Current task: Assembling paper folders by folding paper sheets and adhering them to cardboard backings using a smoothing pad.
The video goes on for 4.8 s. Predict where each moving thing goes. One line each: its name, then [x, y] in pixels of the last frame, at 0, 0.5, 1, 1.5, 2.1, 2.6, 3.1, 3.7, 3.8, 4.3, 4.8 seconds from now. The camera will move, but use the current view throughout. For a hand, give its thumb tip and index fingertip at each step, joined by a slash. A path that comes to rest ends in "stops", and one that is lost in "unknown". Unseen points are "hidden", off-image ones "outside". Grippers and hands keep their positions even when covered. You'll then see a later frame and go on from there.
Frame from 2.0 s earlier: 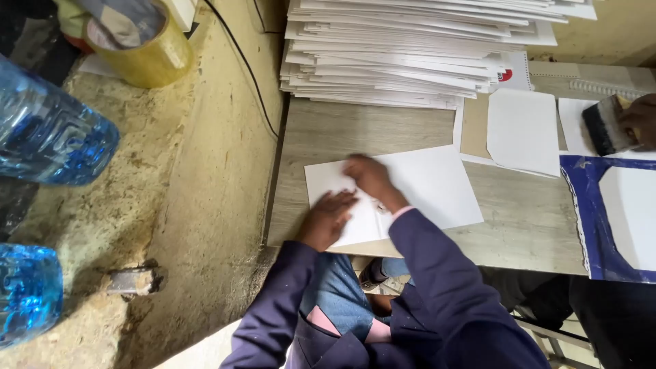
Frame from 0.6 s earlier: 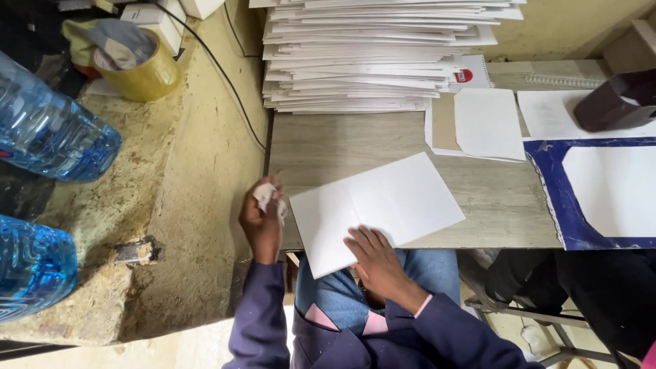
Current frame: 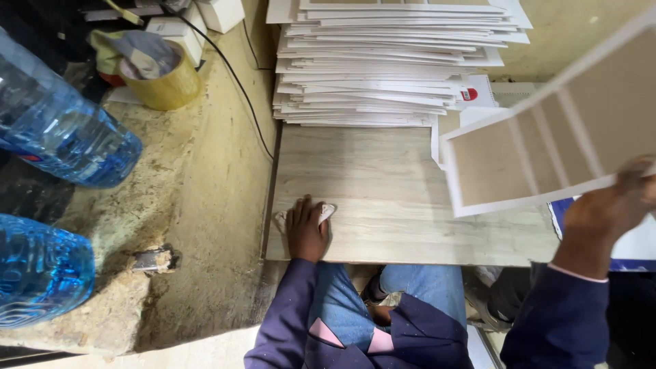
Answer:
white paper-covered cardboard folder: [569, 133] outside hidden hidden outside outside hidden hidden hidden hidden hidden
white paper-covered cardboard folder: [466, 121] [466, 121] [466, 121] [484, 132] [496, 159] [477, 216] [404, 260] [444, 243] [448, 241] [423, 237] [398, 215]
crumpled white cloth: [313, 214] [315, 212] [314, 214] [316, 213] [311, 214] [376, 134] stops
left hand: [323, 221]/[321, 204] [326, 220]/[323, 201] [327, 219]/[323, 203] [327, 219]/[325, 204] [316, 219]/[315, 206] [379, 208]/[368, 226] [344, 270]/[341, 266] [366, 241]/[362, 216] [351, 239]/[348, 213] [321, 199]/[316, 196] [315, 182]/[313, 181]
right hand: [646, 161]/[637, 172] outside [454, 151]/[468, 132] [508, 150]/[535, 155] [521, 191]/[520, 192] [508, 246]/[504, 236] [427, 246]/[425, 241] [436, 220]/[417, 225] [450, 217]/[425, 222] [458, 205]/[450, 206] [434, 189]/[432, 182]

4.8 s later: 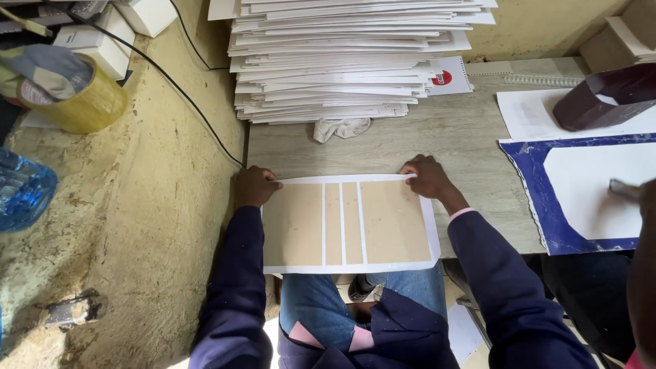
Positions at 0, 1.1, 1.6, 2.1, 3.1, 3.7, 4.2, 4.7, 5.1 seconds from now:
white paper-covered cardboard folder: [348, 223] [342, 226] [342, 226] [342, 226] [341, 227] [339, 226] [341, 228] [344, 256] [352, 252]
crumpled white cloth: [341, 129] [341, 129] [341, 129] [341, 129] [341, 129] [299, 148] [400, 177] [380, 130] [380, 130]
left hand: [279, 185]/[279, 183] [336, 199]/[336, 187] [342, 201]/[341, 181] [329, 200]/[330, 188] [293, 196]/[291, 187] [289, 195]/[289, 187] [287, 199]/[287, 193] [289, 275]/[287, 270] [308, 229]/[306, 230]
right hand: [405, 181]/[402, 174] [345, 201]/[350, 189] [345, 201]/[347, 193] [349, 200]/[362, 187] [371, 201]/[397, 184] [309, 170]/[301, 150] [410, 188]/[413, 184] [372, 209]/[378, 213] [303, 213]/[285, 160]

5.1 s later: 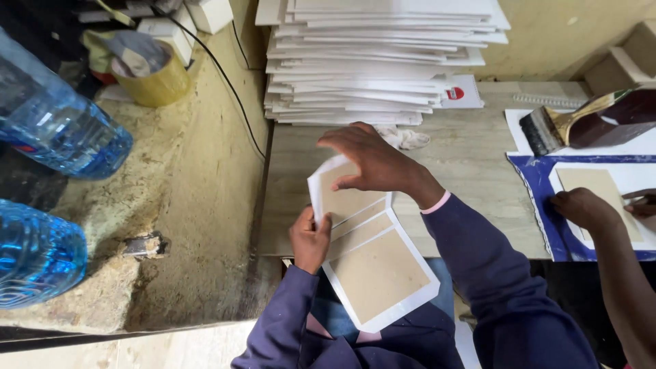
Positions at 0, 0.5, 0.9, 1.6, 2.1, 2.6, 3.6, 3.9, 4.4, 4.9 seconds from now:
white paper-covered cardboard folder: [367, 238] [406, 196] [365, 202] [355, 208] stops
crumpled white cloth: [404, 137] [404, 137] [404, 137] [404, 137] [404, 137] [404, 137] [404, 137] [397, 127] [325, 162] [375, 162]
left hand: [327, 215]/[325, 216] [344, 253]/[342, 245] [300, 169]/[301, 167] [348, 183]/[349, 178] [352, 187]/[355, 173] [356, 186]/[360, 168] [322, 184]/[315, 167] [315, 183]/[312, 174] [310, 181]/[312, 175] [308, 181]/[310, 175]
right hand: [330, 191]/[317, 143] [418, 120]/[412, 109] [424, 165]/[425, 159] [357, 186]/[362, 169] [358, 186]/[360, 180] [361, 187]/[367, 180] [376, 187]/[399, 179] [400, 146]/[399, 136] [337, 182]/[336, 181] [384, 174]/[384, 169]

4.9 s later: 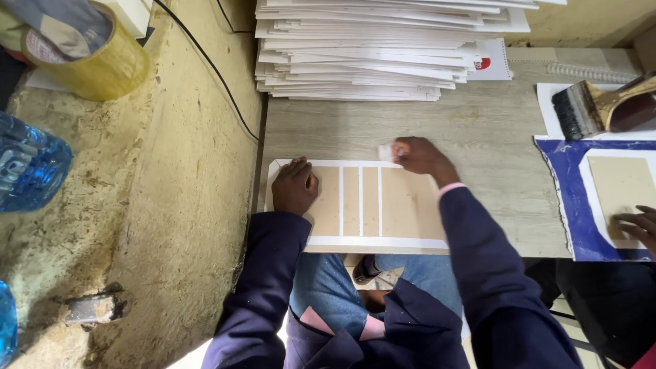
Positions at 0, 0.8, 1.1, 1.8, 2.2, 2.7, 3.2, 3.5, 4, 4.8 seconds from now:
white paper-covered cardboard folder: [361, 204] [359, 203] [355, 199] [362, 245] [372, 242] [374, 241] [376, 242] [379, 241] [379, 241] [380, 231]
crumpled white cloth: [388, 152] [266, 155] [327, 106] [343, 108] stops
left hand: [310, 172]/[312, 164] [314, 185]/[304, 195] [333, 222]/[318, 245] [293, 191]/[286, 183] [313, 165]/[314, 160] [322, 153]/[320, 149] [321, 165]/[322, 159] [326, 166]/[327, 162] [337, 160]/[336, 154] [349, 167]/[347, 160]
right hand: [396, 160]/[396, 155] [275, 160]/[273, 165] [336, 127]/[329, 111] [383, 162]/[375, 154] [402, 150]/[398, 141] [422, 151]/[416, 146] [417, 156]/[413, 160] [424, 151]/[423, 155] [427, 155]/[416, 152] [358, 163]/[360, 158]

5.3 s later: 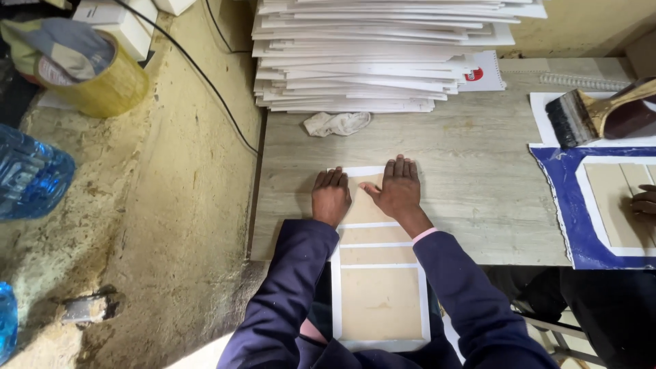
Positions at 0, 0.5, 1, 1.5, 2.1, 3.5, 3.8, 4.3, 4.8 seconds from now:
white paper-covered cardboard folder: [377, 246] [375, 248] [372, 246] [374, 248] [370, 289] [368, 252] stops
crumpled white cloth: [337, 124] [337, 124] [331, 124] [418, 131] stops
left hand: [344, 184]/[346, 176] [345, 182]/[346, 168] [345, 184]/[349, 174] [328, 186]/[338, 178] [311, 199]/[319, 194] [330, 168]/[327, 161] [322, 170]/[323, 163] [326, 171]/[327, 166] [323, 172]/[326, 171]
right hand: [361, 183]/[392, 163] [359, 186]/[386, 175] [337, 146]/[328, 136] [405, 166]/[390, 146] [419, 263]/[401, 259] [424, 173]/[419, 178] [421, 171]/[418, 173] [422, 167]/[417, 169] [379, 178]/[385, 165]

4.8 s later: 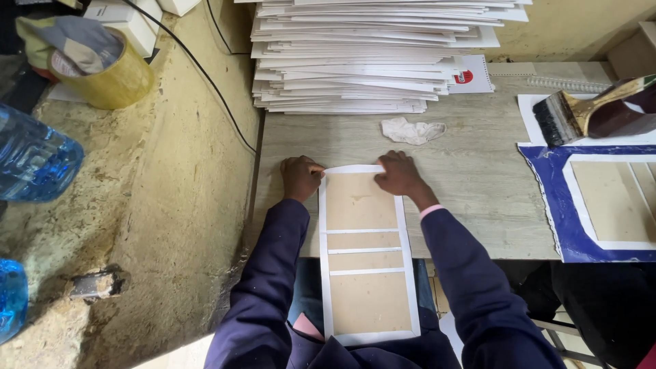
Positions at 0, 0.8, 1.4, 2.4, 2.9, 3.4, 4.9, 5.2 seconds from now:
white paper-covered cardboard folder: [365, 250] [365, 255] [367, 253] [374, 253] [323, 189] [353, 196] stops
crumpled white cloth: [412, 130] [412, 130] [412, 130] [426, 176] [425, 176] [475, 187] [330, 161] [341, 229]
left hand: [320, 173]/[323, 171] [335, 193]/[338, 180] [338, 191]/[340, 179] [318, 257]/[324, 257] [337, 209]/[302, 148] [359, 219]/[346, 187] [316, 194]/[319, 175] [315, 190]/[309, 173]
right hand: [375, 178]/[380, 166] [344, 195]/[352, 177] [403, 152]/[393, 136] [438, 184]/[438, 182] [434, 183]/[437, 181] [483, 194]/[472, 185] [343, 161]/[342, 165] [357, 233]/[354, 234]

